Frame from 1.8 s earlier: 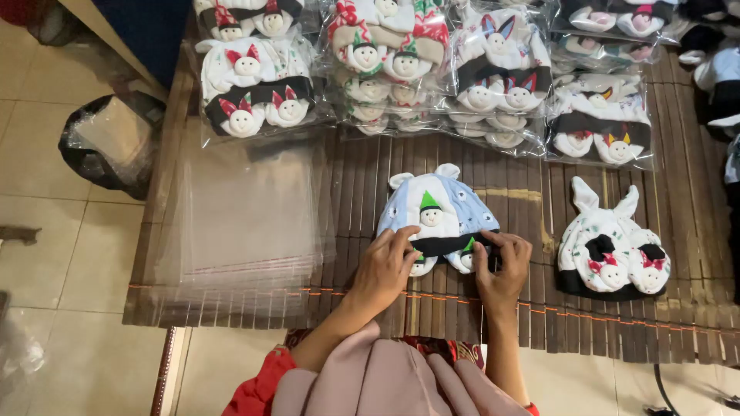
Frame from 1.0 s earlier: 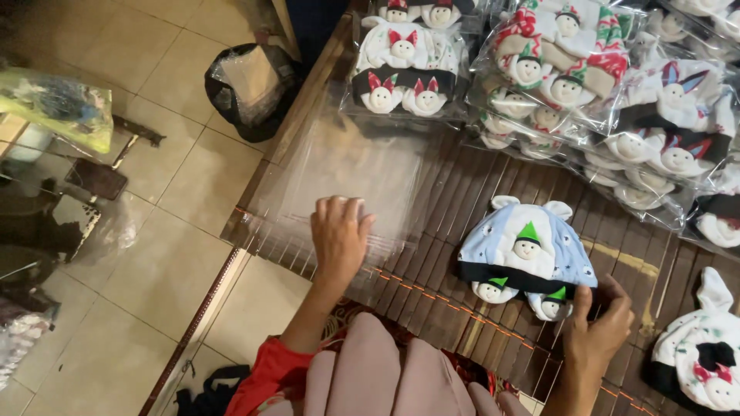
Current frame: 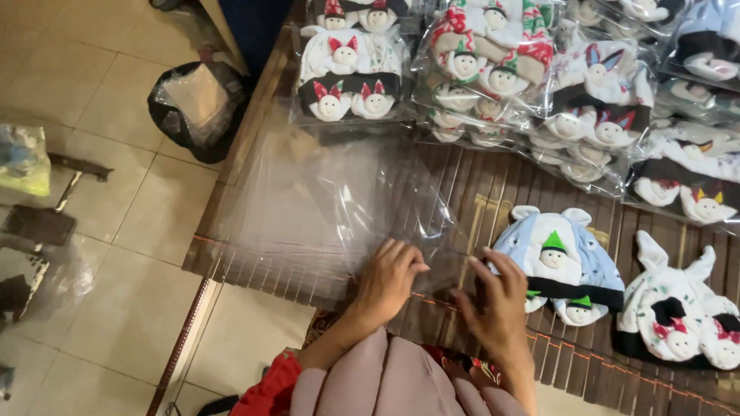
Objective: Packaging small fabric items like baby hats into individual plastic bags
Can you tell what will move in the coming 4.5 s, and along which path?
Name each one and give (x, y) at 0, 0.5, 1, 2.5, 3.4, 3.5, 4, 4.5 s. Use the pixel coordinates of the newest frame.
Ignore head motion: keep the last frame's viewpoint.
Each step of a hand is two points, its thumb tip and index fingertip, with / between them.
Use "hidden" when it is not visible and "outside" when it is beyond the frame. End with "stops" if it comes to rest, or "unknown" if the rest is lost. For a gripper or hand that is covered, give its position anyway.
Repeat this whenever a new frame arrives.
blue and white baby hat with matching booties: (555, 263) (555, 263) (558, 267) (545, 255) (470, 340) (471, 343) (488, 310) (480, 273)
clear plastic bag: (382, 208) (433, 223) (437, 216) (424, 227) (449, 225) (447, 224) (470, 235) (480, 228)
left hand: (425, 263)/(417, 263) (418, 280)/(421, 273) (410, 277)/(420, 269) (389, 279)/(407, 280) (440, 299)/(457, 274) (444, 294)/(454, 266) (442, 304)/(480, 277) (451, 320)/(493, 293)
right hand: (454, 292)/(473, 258) (467, 283)/(464, 268) (605, 289)/(643, 284) (514, 293)/(529, 269) (506, 406)/(493, 370) (505, 405)/(492, 370) (489, 364)/(492, 331) (475, 334)/(485, 297)

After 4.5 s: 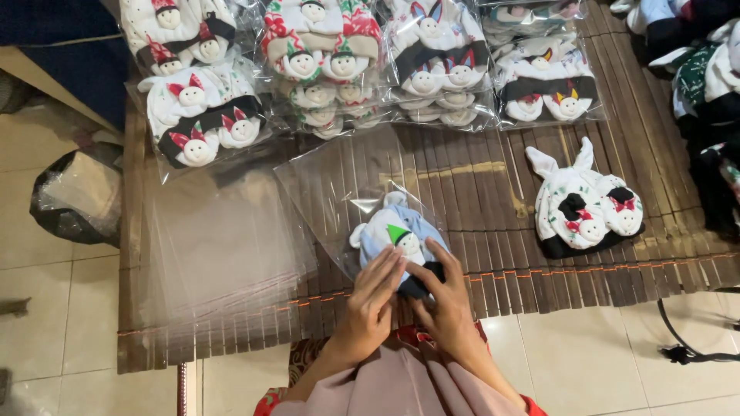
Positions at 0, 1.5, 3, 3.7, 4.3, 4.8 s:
blue and white baby hat with matching booties: (401, 243) (405, 253) (399, 256) (392, 255) (389, 245) (387, 238)
clear plastic bag: (362, 208) (372, 221) stops
left hand: (387, 297)/(407, 258) (393, 305)/(399, 280) (375, 301)/(373, 283) (364, 293)/(359, 273) (353, 290)/(356, 266) (351, 281)/(352, 267)
right hand: (415, 299)/(407, 264) (399, 307)/(408, 288) (445, 272)/(449, 250) (440, 273)/(446, 249) (444, 267)/(446, 247) (444, 259)/(450, 254)

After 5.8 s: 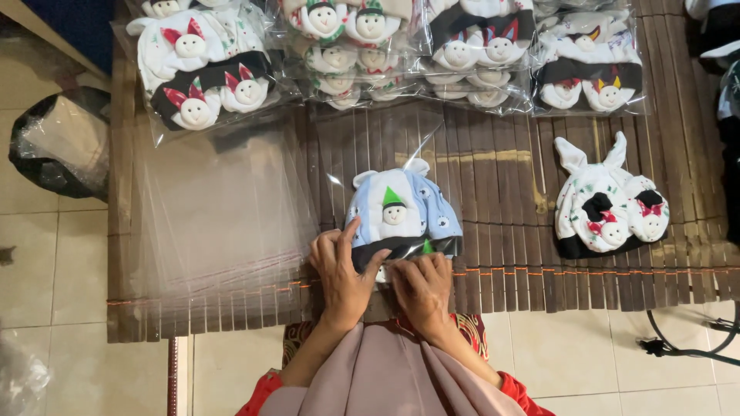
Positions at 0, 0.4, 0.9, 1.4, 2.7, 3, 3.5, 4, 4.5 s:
left hand: (391, 250)/(360, 220) (389, 248)/(363, 219) (387, 248)/(364, 220) (385, 252)/(367, 218) (370, 262)/(370, 254) (387, 285)/(389, 282) (411, 320)/(409, 313) (403, 325)/(399, 323) (403, 325)/(402, 313)
right hand: (392, 266)/(393, 268) (393, 263)/(390, 259) (390, 260)/(388, 260) (397, 269)/(397, 266) (425, 248)/(422, 241) (432, 269)/(427, 262) (407, 302)/(398, 267) (398, 309)/(395, 276) (394, 298)/(400, 263)

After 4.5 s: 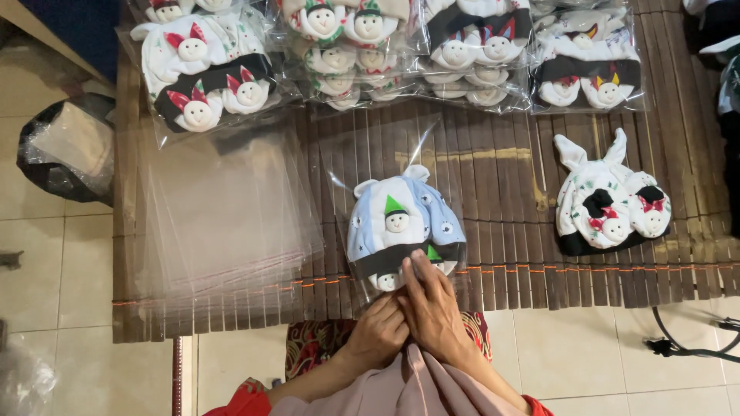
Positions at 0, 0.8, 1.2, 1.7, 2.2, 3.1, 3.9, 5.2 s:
blue and white baby hat with matching booties: (405, 228) (392, 179) (393, 180) (393, 179) (396, 177) (395, 178) (392, 189) (401, 186)
left hand: (410, 324)/(409, 312) (416, 323)/(423, 303) (409, 344)/(416, 336) (368, 247)/(360, 213) (379, 248)/(380, 201) (375, 251)/(373, 197) (364, 271)/(343, 225) (343, 236)/(302, 180)
right hand: (401, 298)/(406, 262) (385, 237)/(384, 198) (393, 248)/(394, 225) (364, 254)/(365, 224) (378, 254)/(374, 224) (364, 254)/(367, 215) (416, 330)/(413, 302) (472, 227)/(490, 189)

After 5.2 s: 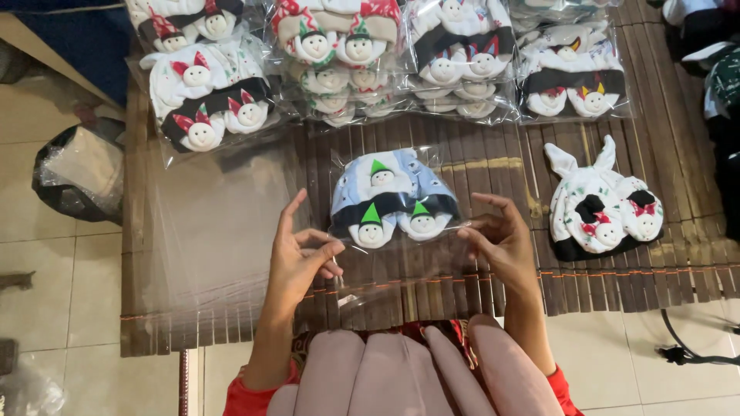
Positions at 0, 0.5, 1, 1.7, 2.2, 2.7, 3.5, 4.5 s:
blue and white baby hat with matching booties: (392, 196) (392, 199) (396, 207) (540, 150) (577, 57) (577, 55) (574, 70) (574, 70)
clear plastic bag: (393, 222) (394, 203) (397, 209) (540, 151) (577, 59) (577, 56) (575, 72) (575, 72)
white bunny-ear baby hat: (594, 206) (594, 206) (594, 206) (594, 206) (594, 206) (594, 206) (602, 221) (418, 204)
white bootie with red bow: (643, 215) (643, 215) (643, 215) (643, 215) (643, 215) (643, 215) (630, 228) (454, 216)
white bootie with red bow: (598, 224) (598, 224) (598, 224) (598, 224) (598, 224) (598, 224) (592, 238) (404, 211)
left hand: (339, 246)/(299, 195) (345, 246)/(326, 219) (348, 246)/(293, 215) (483, 186)/(463, 135) (538, 88)/(545, 62) (561, 110)/(547, 58) (576, 219)/(569, 208) (426, 249)/(437, 229)
right hand: (462, 233)/(476, 197) (461, 235)/(475, 216) (455, 232)/(486, 207) (583, 198)/(632, 171) (614, 84)/(629, 63) (624, 80)/(639, 58) (624, 231)/(651, 229) (465, 232)/(460, 217)

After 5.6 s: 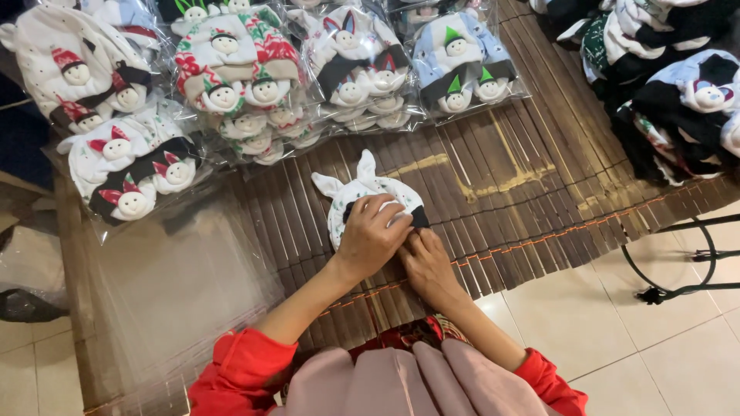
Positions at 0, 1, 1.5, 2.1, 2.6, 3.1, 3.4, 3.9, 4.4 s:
white bootie with red bow: (356, 213) (376, 205) (367, 248) (363, 261) (368, 268) (365, 269) (365, 267) (368, 266) (361, 266)
left hand: (412, 222)/(410, 216) (364, 256)/(352, 253) (351, 258)/(366, 236) (348, 263)/(361, 223) (362, 251)/(364, 244) (364, 267)/(361, 269) (359, 259)/(358, 260) (362, 267)/(357, 270) (352, 260)/(344, 239)
right hand: (400, 253)/(396, 244) (392, 219)/(388, 205) (368, 268)/(355, 253) (368, 265)/(359, 258) (379, 273)/(368, 266) (379, 263)/(378, 259) (374, 262)/(381, 253) (369, 263)/(376, 261) (371, 257)/(376, 250)

